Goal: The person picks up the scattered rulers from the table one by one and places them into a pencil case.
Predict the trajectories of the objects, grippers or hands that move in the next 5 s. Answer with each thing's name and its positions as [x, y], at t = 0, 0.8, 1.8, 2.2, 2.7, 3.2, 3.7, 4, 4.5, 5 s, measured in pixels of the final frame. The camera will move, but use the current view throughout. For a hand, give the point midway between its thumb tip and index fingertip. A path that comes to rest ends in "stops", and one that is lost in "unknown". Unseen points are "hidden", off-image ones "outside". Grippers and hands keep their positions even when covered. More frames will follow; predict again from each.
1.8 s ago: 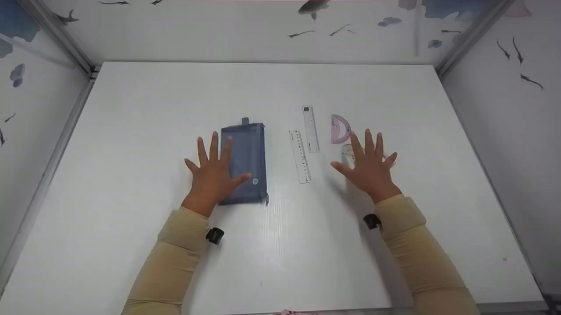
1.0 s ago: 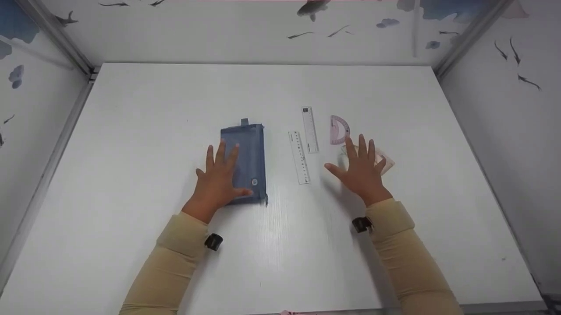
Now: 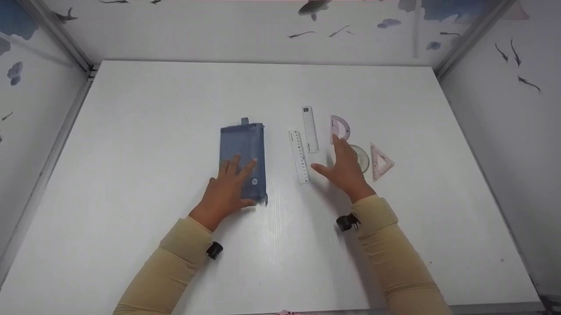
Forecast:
right hand: [327, 152] [316, 156] [311, 159] [309, 162] [308, 164] stops

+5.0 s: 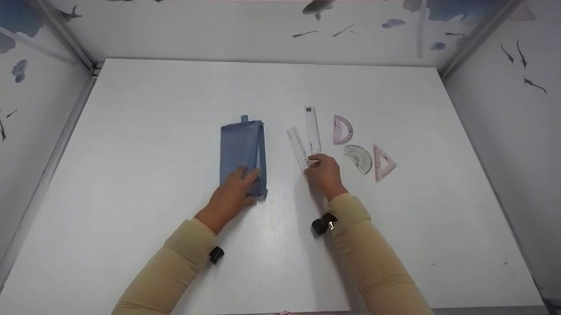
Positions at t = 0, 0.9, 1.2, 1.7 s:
clear ruler with black numbers: [300, 152] [296, 150] [292, 149] [282, 150]
right hand: [312, 166] [305, 162] [301, 162] [291, 164]

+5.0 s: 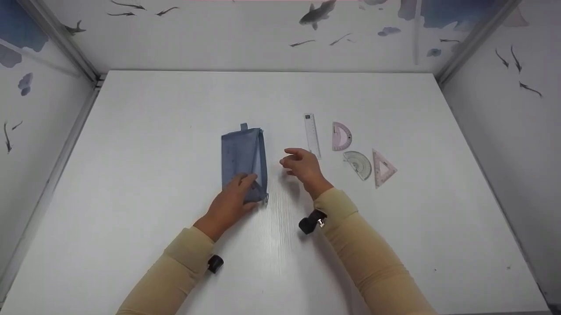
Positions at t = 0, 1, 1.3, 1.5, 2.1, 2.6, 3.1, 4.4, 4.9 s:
right hand: [287, 158] [301, 153] [303, 152] [305, 151] [313, 146] [317, 141] [319, 140] [320, 144] [319, 145]

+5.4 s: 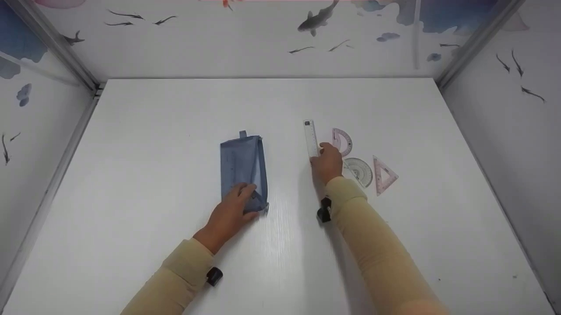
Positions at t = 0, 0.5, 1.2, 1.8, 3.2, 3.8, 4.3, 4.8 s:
clear ruler with dark square logo: [311, 143] [312, 143] [311, 142] [309, 142] [308, 143] [309, 146] [309, 147] [304, 153]
right hand: [320, 152] [318, 152] [320, 152] [322, 152] [318, 157] [319, 158] [320, 159] [316, 165]

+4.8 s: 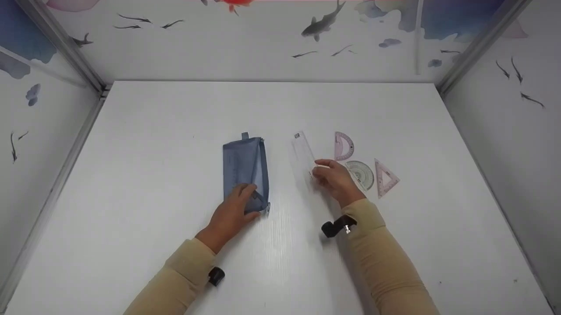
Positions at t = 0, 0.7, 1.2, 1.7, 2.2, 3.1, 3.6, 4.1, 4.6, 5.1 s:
clear ruler with dark square logo: [306, 155] [295, 160] [285, 164] [275, 165] [267, 166] [252, 173] [248, 175] [248, 175] [248, 175] hidden
right hand: [318, 167] [308, 174] [297, 178] [288, 179] [281, 180] [273, 179] [274, 179] [280, 177] [286, 174] [294, 173]

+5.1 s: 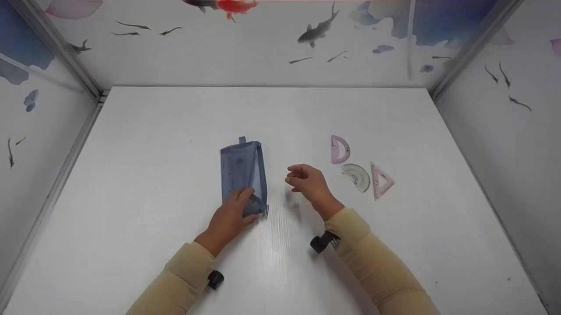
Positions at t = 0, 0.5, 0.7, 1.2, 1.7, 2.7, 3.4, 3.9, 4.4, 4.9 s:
right hand: [291, 176] [295, 176] [296, 175] [304, 175] [319, 170] [346, 167] [356, 167] [359, 168] [361, 170] [361, 173]

